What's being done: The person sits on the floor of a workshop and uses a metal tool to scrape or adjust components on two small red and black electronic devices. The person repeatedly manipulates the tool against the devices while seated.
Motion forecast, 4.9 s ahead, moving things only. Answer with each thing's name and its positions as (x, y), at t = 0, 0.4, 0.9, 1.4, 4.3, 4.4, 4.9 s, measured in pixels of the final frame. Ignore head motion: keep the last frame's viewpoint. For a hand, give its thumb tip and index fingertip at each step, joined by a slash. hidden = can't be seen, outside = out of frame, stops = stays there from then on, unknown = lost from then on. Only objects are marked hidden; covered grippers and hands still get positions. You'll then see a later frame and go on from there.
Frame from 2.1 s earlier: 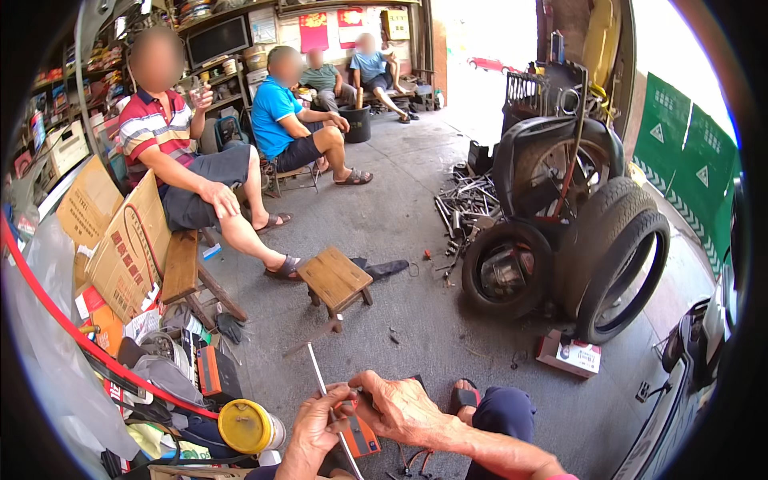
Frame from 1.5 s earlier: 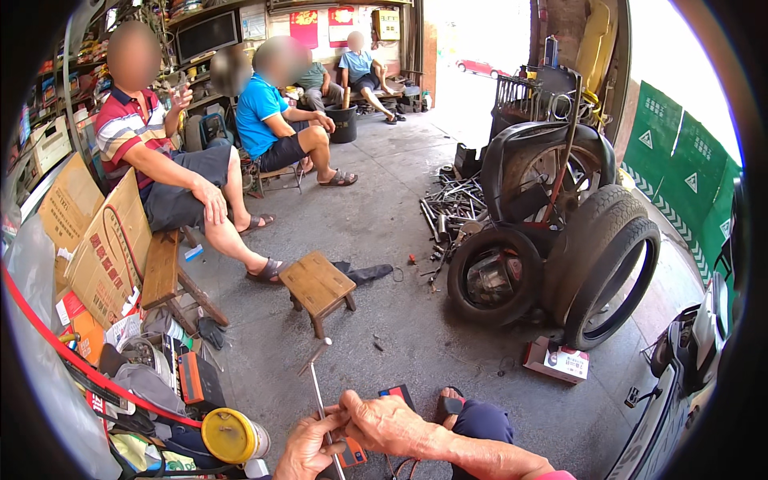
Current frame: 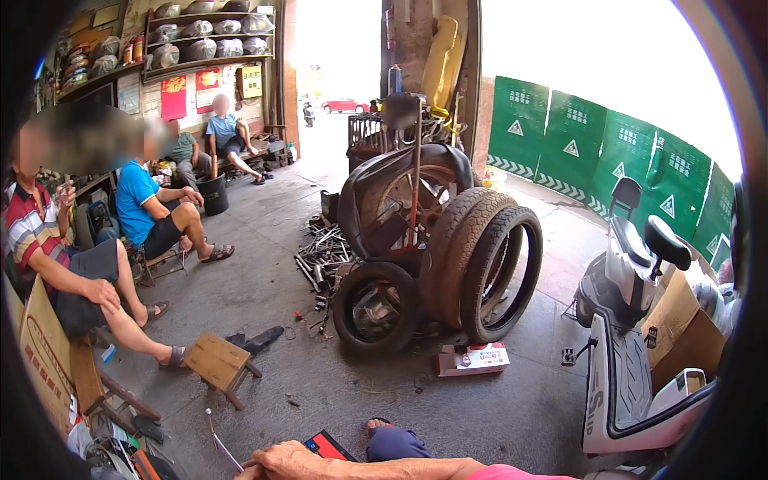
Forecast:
metal T-handle socket wrench: (228, 454) (252, 477) (253, 479) outside outside outside outside
left hand: (254, 459)/(261, 455) (251, 456)/(249, 454) (239, 451)/(236, 449) (241, 456)/(241, 456) (246, 466)/(244, 464) (242, 469)/(239, 466) (178, 458)/(184, 459)
right hand: (268, 469)/(271, 461) (387, 294)/(388, 285) (346, 336)/(353, 320) (329, 475)/(331, 464) (325, 469)/(331, 462) (335, 450)/(341, 450) outside

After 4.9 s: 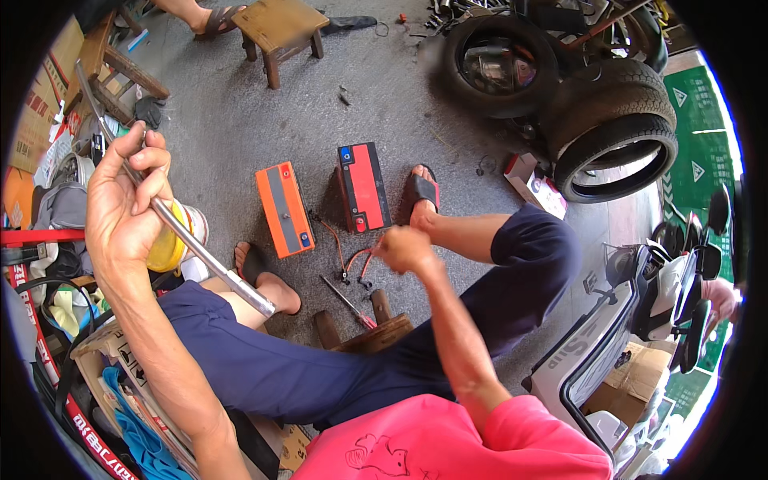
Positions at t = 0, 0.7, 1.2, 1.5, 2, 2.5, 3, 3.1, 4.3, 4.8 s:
metal T-handle socket wrench: (152, 202) (143, 221) (152, 215) (164, 205) (213, 203) (216, 198) (247, 201) (245, 201) (237, 195) (239, 196)
short orange battery cable: (337, 245) (337, 245) (331, 221) (326, 199) (312, 135) (303, 147) (306, 170) (301, 169) hidden hidden
left hand: (131, 129)/(141, 131) (121, 162)/(140, 147) (139, 158)/(142, 152) (159, 156)/(159, 151) (228, 152)/(226, 141) (235, 151)/(237, 145) (280, 173)/(277, 161) (281, 171)/(278, 158) (268, 151)/(283, 144) (263, 154)/(278, 152)
right hand: (376, 249)/(390, 255) (344, 280)/(343, 276) (347, 271)/(356, 263) (348, 256)/(361, 252) (341, 139)/(331, 129) (313, 137)/(309, 136) (297, 161)/(290, 151) (296, 159)/(291, 152) (280, 163)/(284, 141) (282, 169)/(280, 150)

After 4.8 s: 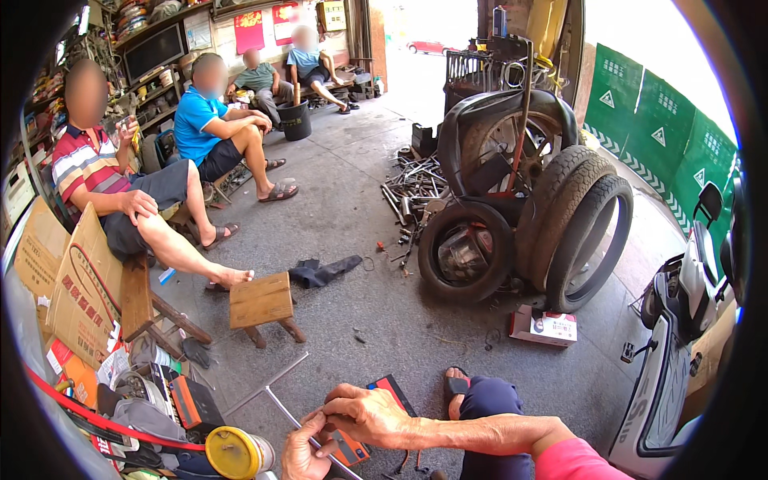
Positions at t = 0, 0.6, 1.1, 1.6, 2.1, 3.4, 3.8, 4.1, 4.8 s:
metal T-handle socket wrench: (308, 438) (313, 440) (329, 453) (312, 444) (318, 441) (327, 429) stops
left hand: (317, 414)/(325, 411) (328, 424)/(328, 418) (328, 419)/(331, 415) (298, 407)/(300, 406) (306, 405)/(309, 402) (330, 409)/(327, 418) stops
right hand: (332, 422)/(327, 412) (339, 425)/(343, 416) (341, 418)/(341, 417) (312, 407)/(309, 404) (318, 404)/(315, 398) (340, 404)/(338, 401) (339, 407)/(337, 406) (338, 406)/(337, 401) (331, 410)/(335, 409)

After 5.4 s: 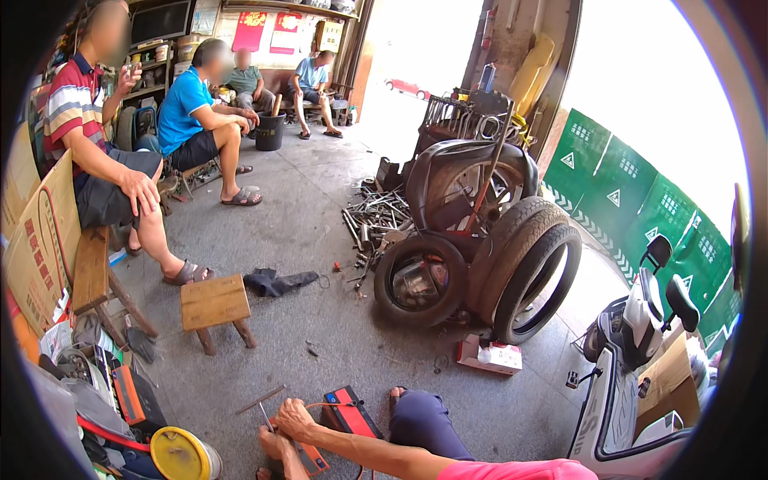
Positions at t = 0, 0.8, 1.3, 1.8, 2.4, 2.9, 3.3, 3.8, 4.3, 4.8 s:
metal T-handle socket wrench: (275, 442) (276, 442) (274, 444) (280, 452) (299, 439) (315, 450) (313, 450) (333, 439) (337, 431) (325, 427)
left hand: (278, 424)/(276, 428) (279, 426)/(273, 430) (276, 427)/(274, 431) (274, 426)/(274, 432) (297, 412)/(295, 421) (314, 422)/(314, 434) (286, 417)/(306, 432) (317, 402)/(329, 406) (312, 396)/(323, 396) (299, 403)/(313, 401)
right hand: (284, 421)/(287, 420) (350, 367)/(355, 372) (308, 448)/(310, 444) (303, 437)/(309, 437) (371, 391)/(370, 400) (372, 399)/(368, 400) (367, 390)/(366, 390) (348, 389)/(346, 386) (347, 396)/(347, 393) (340, 406)/(340, 401)

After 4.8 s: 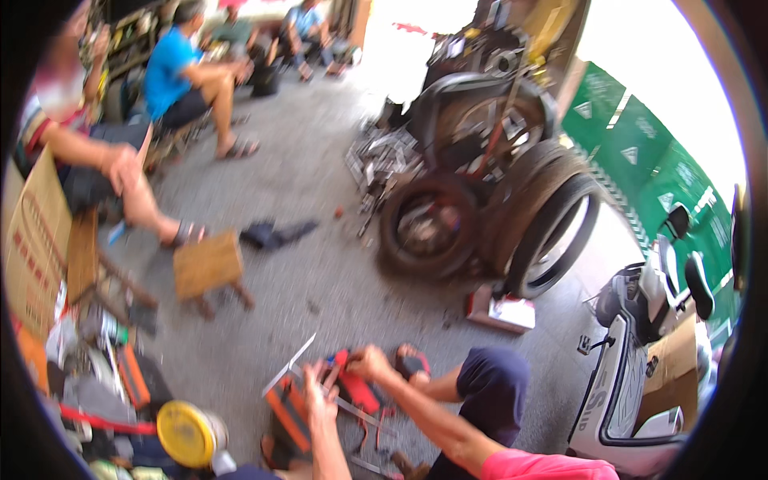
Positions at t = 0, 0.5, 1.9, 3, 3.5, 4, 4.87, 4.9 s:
metal T-handle socket wrench: (330, 392) (314, 383) (343, 402) (331, 417) (331, 420) (294, 422) (217, 436) (217, 438)
short orange battery cable: (330, 361) (331, 361) (321, 370) (309, 352) stops
left hand: (303, 367)/(320, 363) (305, 362)/(324, 357) (308, 368)/(328, 364) (299, 378)/(312, 374) (304, 380)/(317, 378) (257, 382)/(280, 382) (163, 372)/(190, 383) (163, 376)/(191, 387)

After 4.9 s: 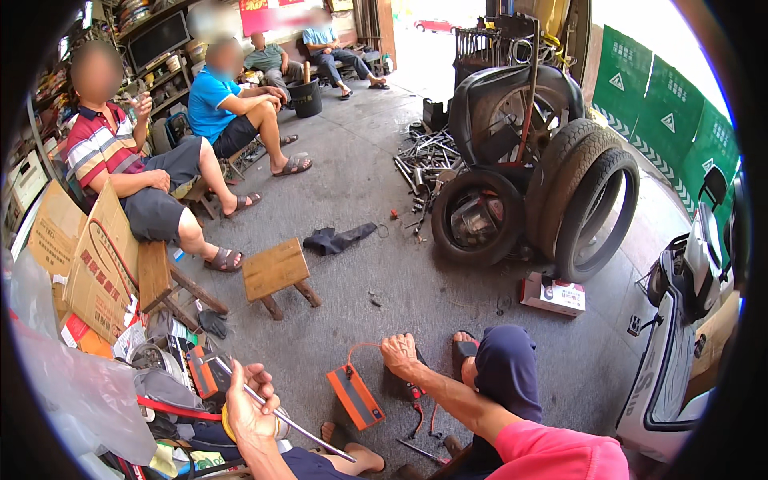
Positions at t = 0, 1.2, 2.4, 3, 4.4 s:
metal T-handle socket wrench: (275, 412) (278, 413) (292, 412) (297, 411) (305, 417)
left hand: (229, 360)/(254, 367) (243, 370)/(254, 376) (260, 373)/(272, 376) stops

